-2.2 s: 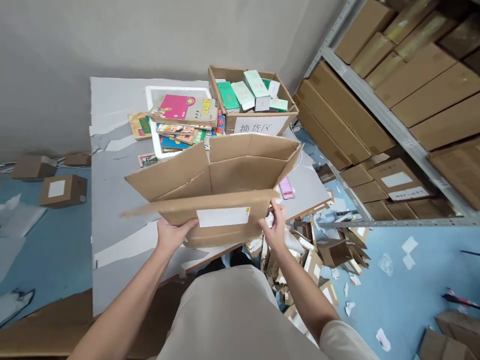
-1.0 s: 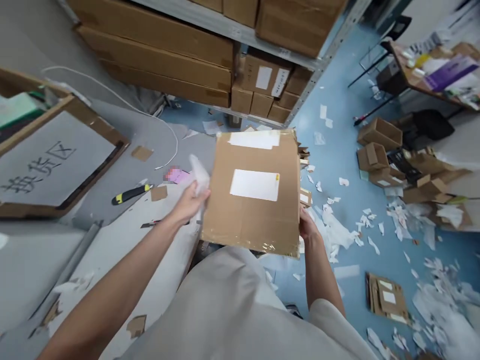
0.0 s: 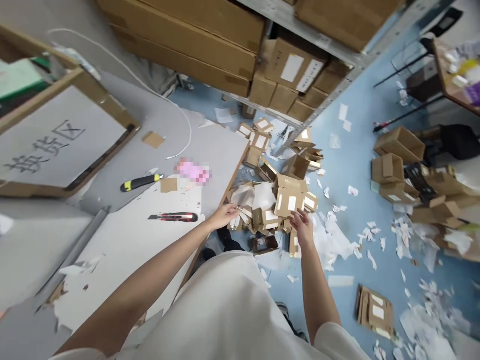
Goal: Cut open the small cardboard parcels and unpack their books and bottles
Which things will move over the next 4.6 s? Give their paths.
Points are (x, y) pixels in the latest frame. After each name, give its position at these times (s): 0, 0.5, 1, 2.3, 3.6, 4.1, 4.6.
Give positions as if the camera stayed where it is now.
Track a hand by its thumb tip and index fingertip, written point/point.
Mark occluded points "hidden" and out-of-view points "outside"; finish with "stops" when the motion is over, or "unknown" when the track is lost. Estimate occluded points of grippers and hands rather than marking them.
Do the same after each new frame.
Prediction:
left hand: (243, 214)/(239, 207) (171, 257)/(168, 255) (170, 264)/(168, 264) outside outside outside unknown
right hand: (296, 214)/(297, 211) (206, 192)/(203, 182) (193, 187)/(193, 177) outside outside outside outside

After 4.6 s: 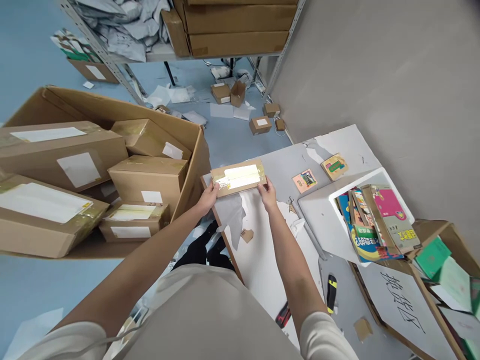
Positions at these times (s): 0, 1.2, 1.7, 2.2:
taped parcel with wide label and loose tape: (41, 215) outside (115, 239) (246, 215)
right hand: (259, 183)/(264, 175) (67, 222)/(77, 218) (190, 233)/(200, 216) (276, 209)/(274, 203)

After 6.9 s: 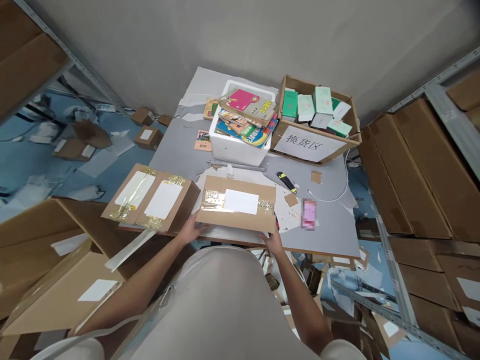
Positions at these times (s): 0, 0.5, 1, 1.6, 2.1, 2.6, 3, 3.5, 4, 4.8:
left hand: (212, 228)/(208, 211) (207, 203)/(207, 206) (198, 210)/(202, 206) (203, 218)/(202, 213) (203, 197)/(203, 201) (194, 210)/(200, 207) (205, 218)/(204, 214) (205, 193)/(203, 203) (194, 219)/(197, 211) (203, 197)/(197, 207)

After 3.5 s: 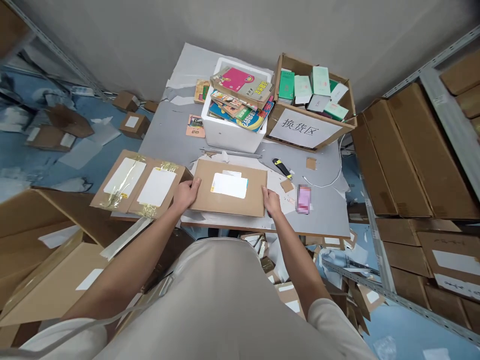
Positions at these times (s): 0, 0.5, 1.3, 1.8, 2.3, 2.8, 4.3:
red and black utility knife: (271, 202) (271, 202) (270, 200) (270, 199) (267, 197) (216, 179) (234, 190)
left hand: (200, 179)/(198, 190) (191, 205)/(192, 198) (198, 182)/(193, 193) (197, 174)/(195, 185) (215, 200)/(215, 190) stops
right hand: (263, 186)/(260, 197) (262, 212)/(262, 202) (263, 189)/(263, 198) (270, 199)/(271, 196) (268, 205)/(269, 199) (236, 190)/(226, 176) (262, 189)/(244, 186)

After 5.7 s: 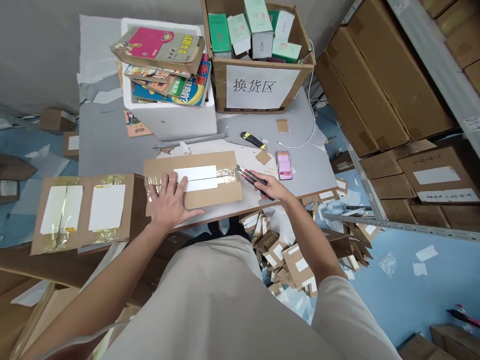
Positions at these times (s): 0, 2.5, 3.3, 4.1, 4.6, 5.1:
long taped parcel with white labels: (195, 180) (201, 171) (205, 173) (196, 170) stops
red and black utility knife: (255, 182) (236, 153) (241, 209) (256, 171) (258, 178) (262, 181)
left hand: (206, 207)/(187, 176) (178, 207)/(173, 209) (184, 141)/(181, 133) (189, 193)/(170, 165) (205, 200)/(185, 166) (206, 197)/(184, 166)
right hand: (255, 185)/(250, 171) (228, 160)/(234, 157) (235, 206)/(236, 199) (252, 170)/(255, 160) (256, 177)/(254, 164) (260, 185)/(255, 171)

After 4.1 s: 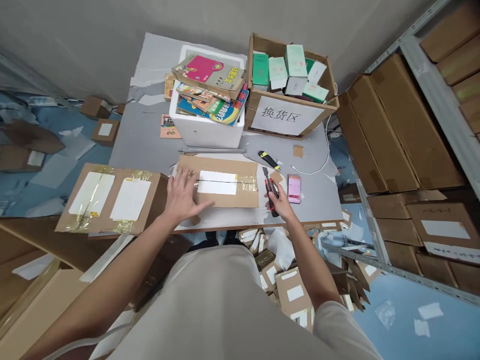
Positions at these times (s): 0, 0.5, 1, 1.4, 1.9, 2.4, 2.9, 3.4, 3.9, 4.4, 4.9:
long taped parcel with white labels: (217, 182) (217, 184) (216, 182) (216, 182) (217, 181) (222, 194) (220, 194) (222, 193) (223, 186) (221, 182) (221, 180)
red and black utility knife: (271, 192) (271, 199) (275, 203) (277, 212) (265, 210) (268, 195) (269, 197) (261, 217) (239, 201) (212, 181) (194, 178)
left hand: (208, 202)/(197, 174) (219, 211)/(208, 176) (221, 208)/(207, 175) (220, 208)/(207, 175) (193, 210)/(168, 188) (182, 197)/(181, 192) (179, 200)/(182, 196) (192, 222)/(191, 216) (196, 197)/(187, 190) (207, 205)/(205, 195) (209, 204)/(205, 193)
right hand: (268, 191)/(271, 181) (270, 198)/(269, 185) (273, 207)/(269, 192) (281, 219)/(276, 203) (257, 210)/(262, 204) (257, 196)/(264, 193) (262, 198)/(267, 194) (251, 218)/(259, 214) unknown

